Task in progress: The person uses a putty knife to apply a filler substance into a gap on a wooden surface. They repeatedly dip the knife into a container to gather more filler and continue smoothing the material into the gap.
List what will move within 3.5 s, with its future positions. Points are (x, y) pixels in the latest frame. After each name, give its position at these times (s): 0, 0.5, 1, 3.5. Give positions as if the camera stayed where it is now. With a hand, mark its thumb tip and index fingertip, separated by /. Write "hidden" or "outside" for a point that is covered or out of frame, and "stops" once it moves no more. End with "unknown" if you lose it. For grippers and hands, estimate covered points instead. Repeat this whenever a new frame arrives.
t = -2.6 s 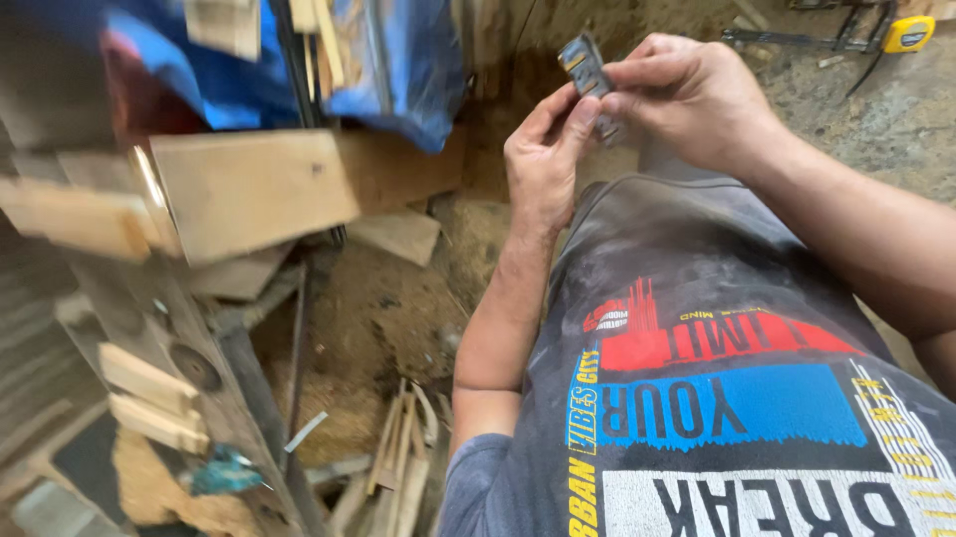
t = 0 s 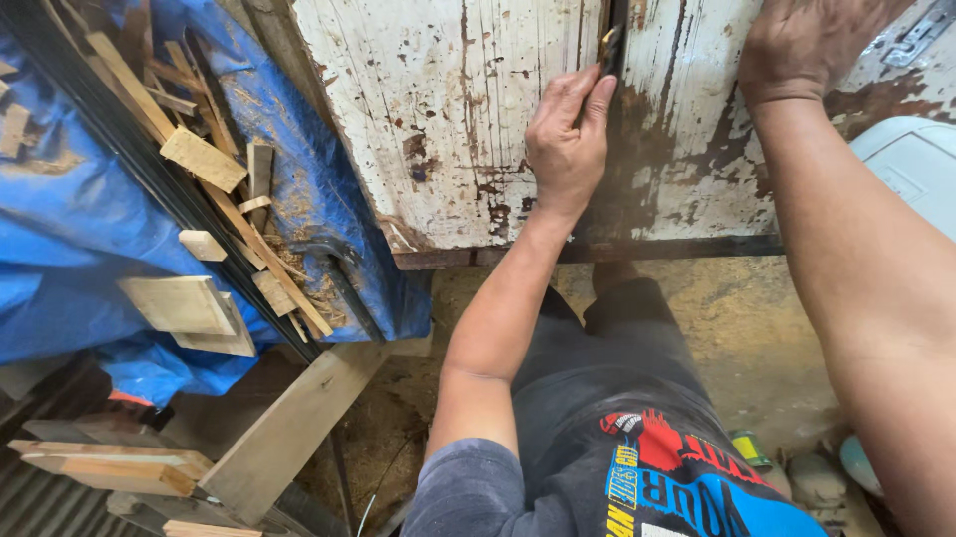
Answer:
slotted metal blade with orange-edged holder: (608, 54) (585, 76) (608, 63) (606, 100)
left hand: (607, 90)/(600, 73) (575, 90)/(572, 76) (608, 96)/(606, 82) (606, 115)/(598, 101)

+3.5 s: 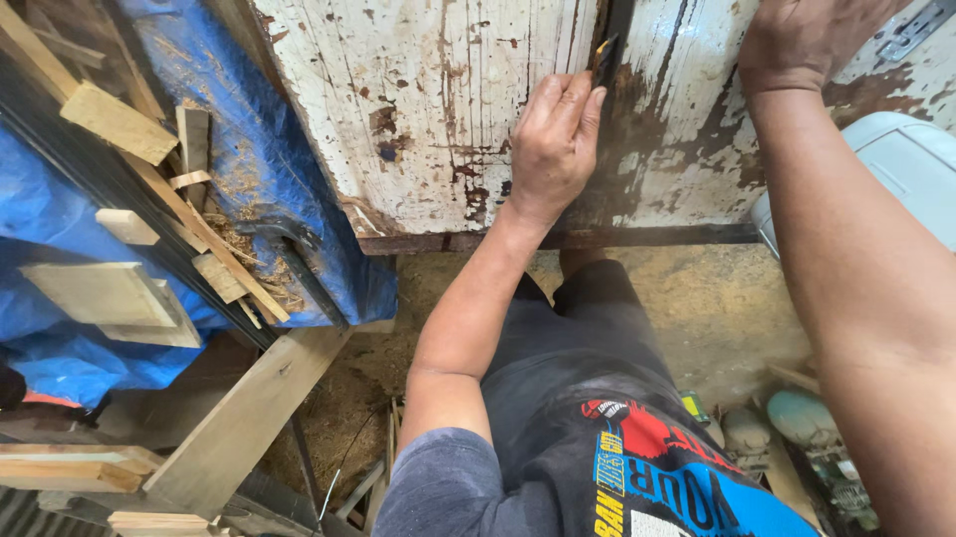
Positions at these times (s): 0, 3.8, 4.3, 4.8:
slotted metal blade with orange-edged holder: (603, 66) (614, 60) (520, 114) (759, 394)
left hand: (602, 84)/(594, 66) (609, 93)/(602, 72) (546, 149)/(545, 132) (732, 409)/(753, 377)

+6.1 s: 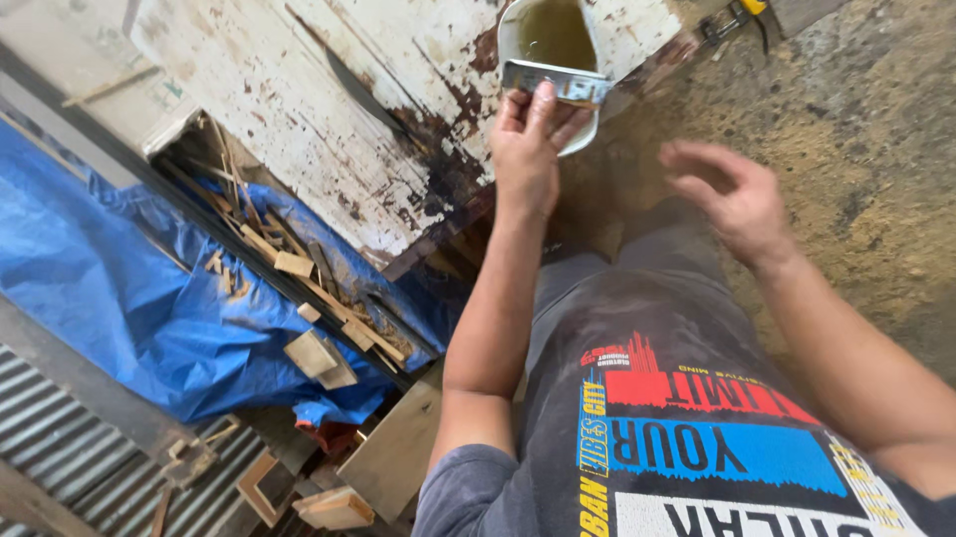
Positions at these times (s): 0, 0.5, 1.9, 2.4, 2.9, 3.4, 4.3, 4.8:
slotted metal blade with orange-edged holder: (556, 84) (608, 185) (559, 247) (561, 259) (551, 267) (541, 274) (540, 301) (519, 279)
left hand: (548, 87)/(552, 84) (574, 223)/(560, 201) (519, 295)/(498, 263) (525, 299)/(514, 281) (521, 307)/(509, 272) (513, 304)/(507, 280) (520, 325)/(500, 308) (522, 334)/(498, 325)
right hand: (687, 184)/(682, 153) (637, 187)/(630, 181) (597, 239)/(590, 236) (596, 256)/(587, 243) (587, 268)/(574, 252) (572, 277)/(556, 256) (573, 309)/(550, 296) (548, 284)/(516, 228)

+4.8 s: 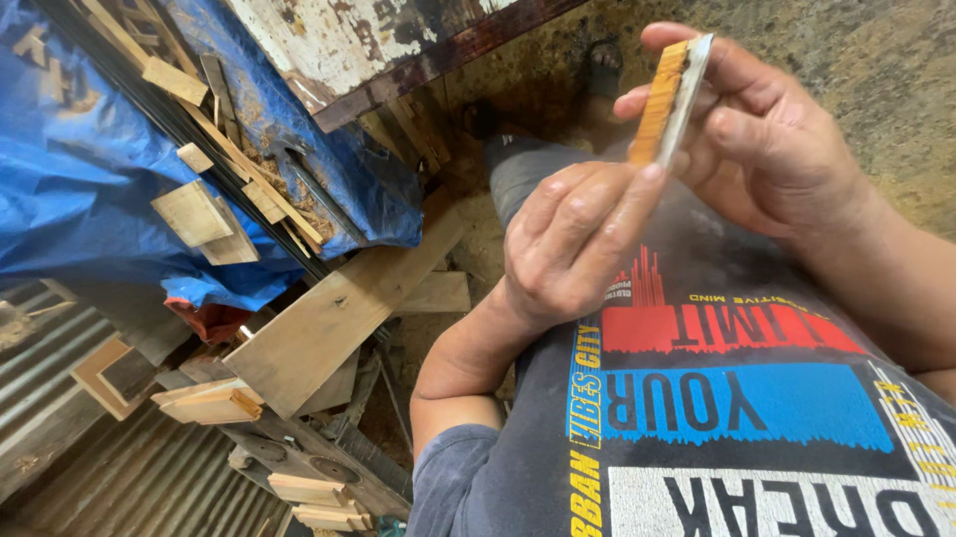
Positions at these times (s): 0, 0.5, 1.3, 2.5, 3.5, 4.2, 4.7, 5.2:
slotted metal blade with orange-edged holder: (672, 107) (660, 106) (673, 105) outside outside outside outside outside
left hand: (638, 195)/(650, 161) (658, 191)/(622, 142) (609, 180)/(605, 158) outside outside outside outside outside
right hand: (713, 125)/(662, 39) (663, 147)/(669, 25) (673, 129)/(653, 93) outside outside outside outside outside

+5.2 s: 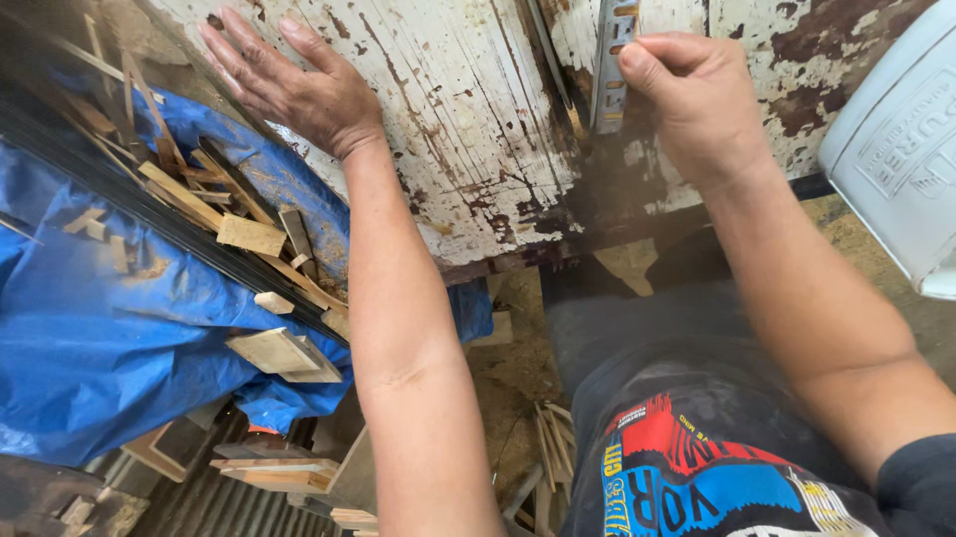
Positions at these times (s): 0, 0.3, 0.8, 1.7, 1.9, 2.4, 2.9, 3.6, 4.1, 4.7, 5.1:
slotted metal blade with orange-edged holder: (612, 60) (606, 55) (566, 58) (584, 49) (583, 49) (607, 69) (577, 56) (587, 60) (585, 72) (586, 77) (669, 101)
left hand: (287, 29)/(223, 14) (291, 36)/(218, 31) (288, 28)/(221, 12) (296, 15)/outside (298, 23)/(235, 2) (290, 26)/(227, 11) (298, 24)/(236, 6) stops
right hand: (622, 65)/(612, 58) (607, 51)/(604, 48) (575, 70)/(582, 63) (591, 66)/(596, 47) (601, 74)/(607, 61) (618, 81)/(619, 72) (591, 77)/(596, 71) (599, 89)/(608, 79) (598, 100)/(604, 88) (598, 104)/(609, 98) (667, 89)/(668, 90)

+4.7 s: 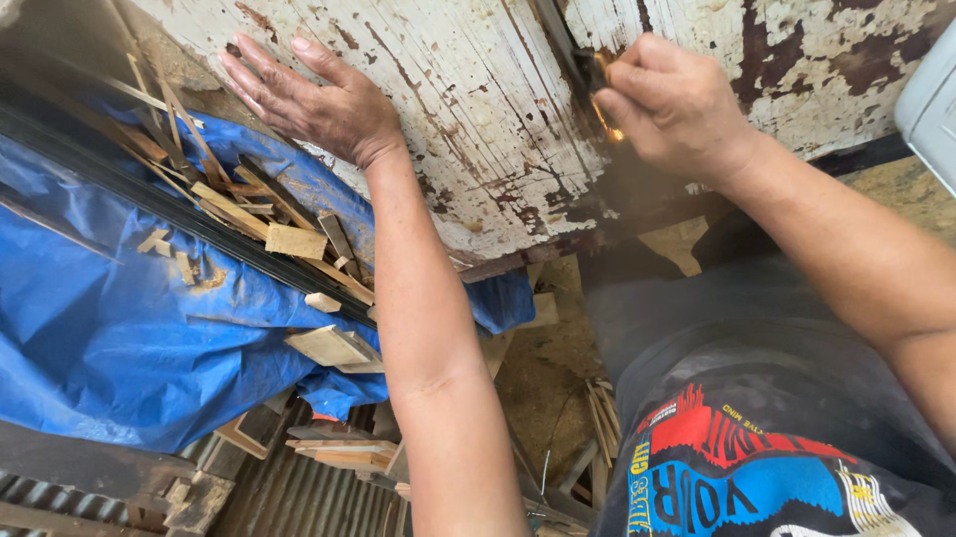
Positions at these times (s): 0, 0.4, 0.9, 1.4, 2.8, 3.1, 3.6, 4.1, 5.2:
slotted metal blade with orange-edged holder: (590, 75) (679, 96) (654, 71) (564, 32) (586, 23) (580, 4) (579, 8) outside outside
right hand: (605, 102)/(616, 95) (676, 84)/(678, 83) (665, 68)/(657, 62) (577, 53)/(583, 47) (601, 39)/(605, 25) (597, 28)/(602, 12) (594, 12)/(598, 0) (587, 8)/outside outside

